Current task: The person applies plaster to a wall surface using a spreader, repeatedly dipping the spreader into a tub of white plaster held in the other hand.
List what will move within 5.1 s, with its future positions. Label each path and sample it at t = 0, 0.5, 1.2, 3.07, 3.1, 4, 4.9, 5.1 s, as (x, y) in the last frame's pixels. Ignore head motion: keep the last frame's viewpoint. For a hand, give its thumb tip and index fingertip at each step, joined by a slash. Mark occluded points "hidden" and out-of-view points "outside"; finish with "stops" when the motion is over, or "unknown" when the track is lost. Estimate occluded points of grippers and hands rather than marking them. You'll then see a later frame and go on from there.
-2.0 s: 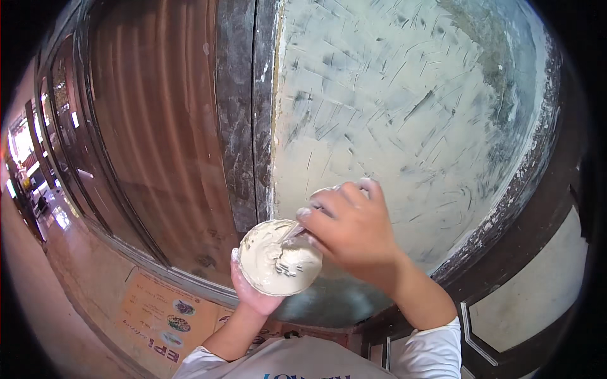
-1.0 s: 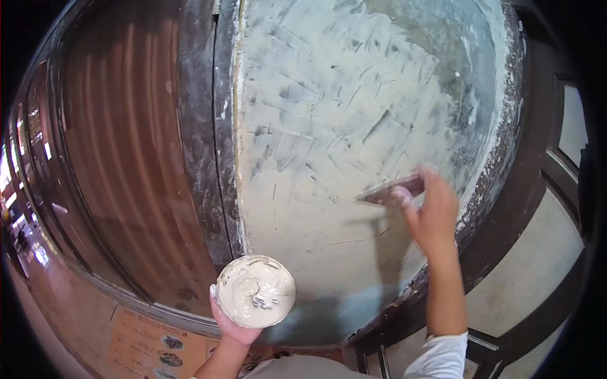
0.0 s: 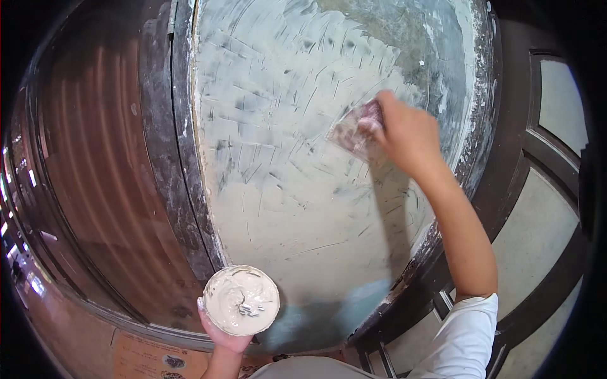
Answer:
round tub of white plaster: (241, 300) (249, 299) (262, 296) (297, 303) (296, 303) (255, 309) (273, 314) (280, 310)
red plaster spreader: (358, 130) (360, 128) (403, 124) (348, 268) (344, 268) (259, 273) (342, 295) (373, 278)
right hand: (375, 122)/(389, 102) (373, 113)/(392, 96) (410, 111)/(429, 99) (349, 262)/(353, 241) (344, 263)/(346, 241) (263, 273)/(262, 256) (344, 298)/(356, 293) (378, 279)/(383, 280)

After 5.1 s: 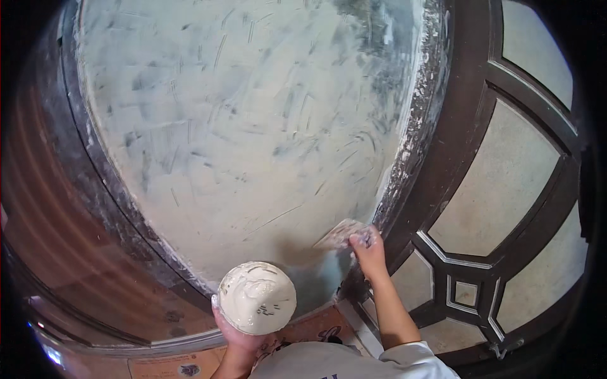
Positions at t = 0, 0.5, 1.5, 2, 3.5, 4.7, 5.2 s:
round tub of white plaster: (257, 298) (278, 285) (282, 282) (274, 285) (289, 279) hidden (270, 288)
red plaster spreader: (343, 235) (380, 158) (374, 168) (360, 156) (355, 241) (309, 274) (311, 278)
left hand: (213, 300)/(241, 277) (234, 291)/(258, 265) (242, 288)/(263, 260) (233, 291)/(255, 263) (246, 283)/(271, 259) unknown
right hand: (349, 236)/(354, 235) (389, 166)/(404, 153) (379, 175)/(384, 173) (367, 169)/(372, 166) (368, 266)/(360, 227) (326, 270)/(317, 265) (328, 271)/(317, 268)

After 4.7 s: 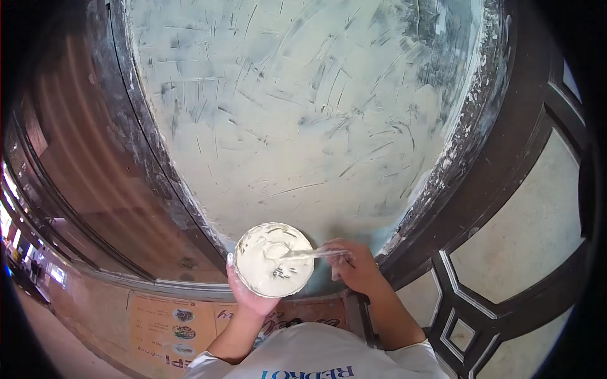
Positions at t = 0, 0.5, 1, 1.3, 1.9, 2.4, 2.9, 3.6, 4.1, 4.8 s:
round tub of white plaster: hidden (272, 256) (263, 254) (258, 253) (263, 255) (268, 255) (285, 257) (287, 251) (288, 247) (279, 248)
red plaster spreader: (313, 254) (312, 258) (308, 250) (291, 258) (303, 247) (337, 230) (421, 158) (413, 161) (419, 172) (400, 215)
right hand: (331, 255)/(325, 248) (331, 258)/(322, 251) (329, 254)/(318, 242) (313, 257)/(309, 249) (320, 247)/(309, 242) (354, 253)/(349, 230) (423, 178)/(425, 170) (415, 176)/(417, 171) (419, 190)/(420, 185) (402, 226)/(403, 225)

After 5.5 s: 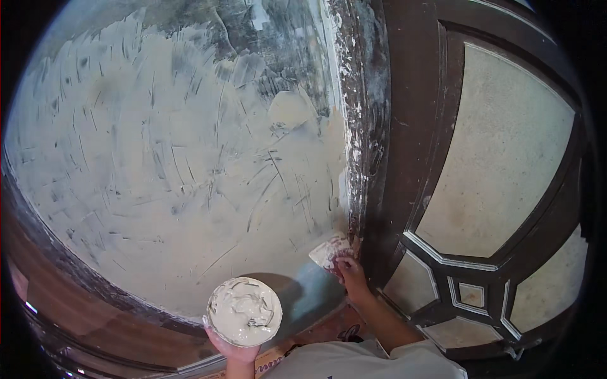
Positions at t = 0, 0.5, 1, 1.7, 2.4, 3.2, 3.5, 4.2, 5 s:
round tub of white plaster: (245, 312) (257, 308) (258, 307) (253, 312) (249, 316) (243, 324) (238, 330) (231, 334) (213, 327)
red plaster spreader: (333, 254) (322, 224) (329, 257) (331, 256) (325, 258) (309, 267) (301, 234) (312, 268) (254, 303)
left hand: (204, 317)/(224, 292) (213, 310)/(237, 286) (215, 311)/(239, 288) (213, 318)/(233, 293) (209, 321)/(229, 297) (204, 329)/(223, 306) (199, 333)/(218, 311) (194, 335)/(214, 314) (175, 333)/(191, 307)
right hand: (337, 261)/(335, 259) (330, 236)/(325, 233) (335, 266)/(330, 264) (340, 264)/(334, 262) (334, 268)/(328, 263) (316, 278)/(311, 273) (314, 255)/(308, 245) (323, 280)/(325, 263) (275, 304)/(265, 294)

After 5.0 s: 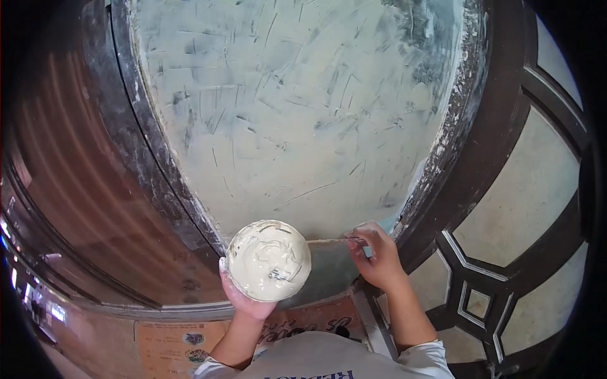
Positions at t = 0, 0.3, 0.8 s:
red plaster spreader: (334, 241) (325, 230) (316, 228)
right hand: (351, 247)/(350, 233) (351, 243)/(341, 226) (343, 244)/(327, 231)

